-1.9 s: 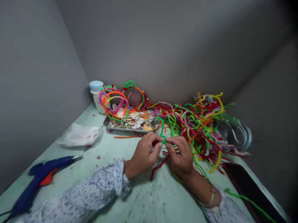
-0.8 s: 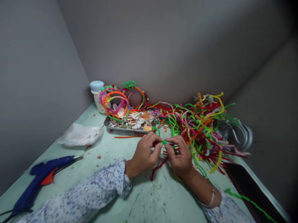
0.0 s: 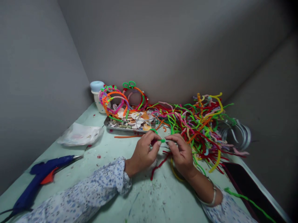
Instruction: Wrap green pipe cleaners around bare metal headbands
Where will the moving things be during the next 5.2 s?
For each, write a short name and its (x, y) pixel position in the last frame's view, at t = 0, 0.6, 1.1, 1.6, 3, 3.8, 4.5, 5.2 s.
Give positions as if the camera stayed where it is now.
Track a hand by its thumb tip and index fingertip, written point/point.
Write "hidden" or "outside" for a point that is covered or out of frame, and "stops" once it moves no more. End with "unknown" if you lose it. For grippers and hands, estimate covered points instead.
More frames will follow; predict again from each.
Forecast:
green pipe cleaner: (161, 139) (157, 134) (156, 136) (155, 136) (165, 150) (172, 164) (173, 150) (165, 143)
metal headband with magenta-wrapped end: (167, 141) (167, 128) (168, 127) (167, 127) (169, 140) (169, 139) (168, 137) (168, 136)
left hand: (160, 142)/(161, 143) (157, 134)/(158, 131) (158, 130)/(157, 135) (157, 131)/(154, 137) (166, 138)/(164, 141) (164, 140)/(162, 143) (165, 141)/(161, 144) (162, 137)/(160, 141)
right hand: (170, 142)/(166, 139) (174, 132)/(170, 130) (174, 132)/(171, 130) (173, 132)/(170, 131) (169, 141)/(167, 137) (169, 140)/(169, 139) (167, 138)/(167, 140) (168, 137)/(169, 138)

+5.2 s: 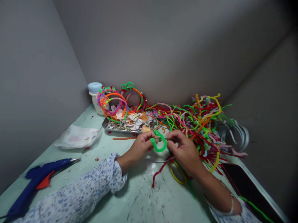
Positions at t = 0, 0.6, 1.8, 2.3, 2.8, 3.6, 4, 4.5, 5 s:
green pipe cleaner: (163, 145) (155, 136) (148, 132) (150, 147) (165, 161) (164, 167) (158, 166) (156, 162) (158, 163)
metal headband with magenta-wrapped end: (166, 138) (164, 138) (162, 133) (162, 122) (179, 127) (152, 131) stops
left hand: (160, 139)/(158, 143) (161, 140)/(156, 145) (157, 139)/(155, 143) (154, 134)/(153, 134) (160, 142)/(160, 142) (161, 144)/(160, 146) stops
right hand: (166, 139)/(167, 140) (166, 140)/(162, 138) (164, 140)/(162, 136) (173, 139)/(174, 135) (168, 143)/(163, 138) (164, 146)/(162, 135) (163, 147)/(161, 137) (163, 145)/(162, 142) (164, 147)/(163, 142)

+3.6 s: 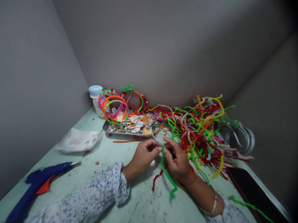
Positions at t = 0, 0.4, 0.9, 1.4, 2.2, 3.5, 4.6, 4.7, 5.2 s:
green pipe cleaner: (166, 172) (160, 171) (158, 167) (159, 167) (163, 165) (159, 160) (149, 158) (149, 156) (151, 155)
metal headband with magenta-wrapped end: (153, 134) (153, 134) (153, 134) (155, 135) (156, 133) (157, 134) (171, 131) (170, 130) (168, 128)
left hand: (163, 148)/(162, 149) (163, 149)/(161, 149) (161, 147)/(161, 148) (161, 148)/(161, 150) (161, 143)/(159, 145) (162, 146)/(162, 149) (164, 151)/(165, 151) (163, 149)/(164, 149) (162, 142)/(160, 140)
right hand: (166, 150)/(164, 138) (165, 151)/(163, 140) (165, 149)/(164, 145) (166, 150)/(164, 145) (167, 149)/(165, 143) (166, 151)/(165, 144) (175, 136)/(175, 132) (175, 136)/(171, 134) (176, 135)/(170, 135)

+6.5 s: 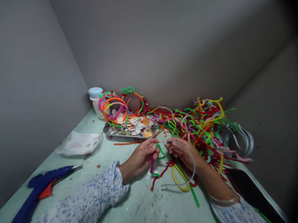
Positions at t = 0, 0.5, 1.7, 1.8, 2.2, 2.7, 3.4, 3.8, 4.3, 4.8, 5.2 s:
green pipe cleaner: (162, 155) (159, 160) (154, 165) (154, 165) (154, 166) (152, 165) (155, 164) (155, 165) (153, 166) (155, 166) (155, 168)
metal headband with magenta-wrapped end: (190, 153) (185, 156) (183, 158) (183, 158) (185, 159) (186, 160) (184, 158) (185, 158) (184, 160) stops
left hand: (157, 146)/(158, 142) (158, 148)/(158, 147) (159, 147)/(157, 152) (159, 147)/(157, 152) (160, 149)/(158, 154) (160, 149)/(159, 154) (162, 153)/(159, 151) (161, 151)/(159, 152) (157, 153)/(158, 153) (159, 154)/(159, 151) (155, 153)/(157, 151)
right hand: (171, 142)/(168, 140) (167, 142)/(160, 145) (166, 144)/(159, 147) (165, 144)/(159, 147) (165, 145)/(158, 148) stops

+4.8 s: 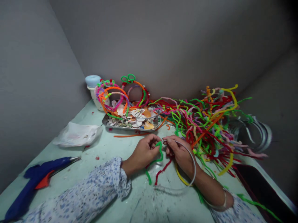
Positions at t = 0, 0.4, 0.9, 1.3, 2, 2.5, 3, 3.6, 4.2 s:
green pipe cleaner: (157, 160) (158, 161) (155, 159) (147, 151) (145, 137) (146, 135) (148, 134) (150, 134) (152, 136)
metal headband with magenta-wrapped end: (190, 154) (190, 154) (189, 154) (189, 155) (190, 156) (191, 157) (191, 159) (192, 162) (193, 168)
left hand: (162, 147)/(162, 144) (158, 146)/(160, 144) (160, 144)/(158, 146) (161, 143)/(156, 148) (162, 143)/(157, 146) (161, 141)/(157, 146) (162, 143)/(158, 146) (162, 145)/(158, 146) (161, 148)/(159, 146)
right hand: (169, 139)/(163, 140) (167, 139)/(162, 140) (166, 140)/(161, 140) (166, 141)/(161, 141) (165, 141)/(161, 143) (165, 142)/(161, 143) (166, 143)/(162, 144) (167, 146)/(162, 145) (168, 149)/(161, 149)

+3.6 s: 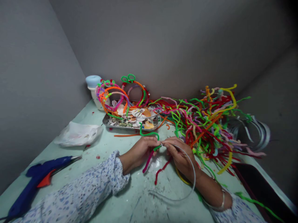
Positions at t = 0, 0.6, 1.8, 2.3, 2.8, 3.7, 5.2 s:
green pipe cleaner: (150, 134) (152, 135) (156, 131) (158, 129) (161, 130) (162, 133) (167, 148)
metal headband with magenta-wrapped end: (191, 161) (192, 167) (197, 160) (196, 160) (195, 161) (194, 163) (199, 168)
left hand: (162, 144)/(157, 145) (161, 148)/(159, 146) (164, 146)/(165, 143) (164, 146)/(165, 144) (163, 147)/(166, 143) (162, 146)/(164, 145) (165, 149)/(168, 147)
right hand: (166, 145)/(161, 144) (167, 148)/(160, 148) (171, 142)/(166, 141) (172, 143)/(167, 141) (172, 144)/(167, 143) (171, 145)/(166, 142) (173, 148)/(169, 142)

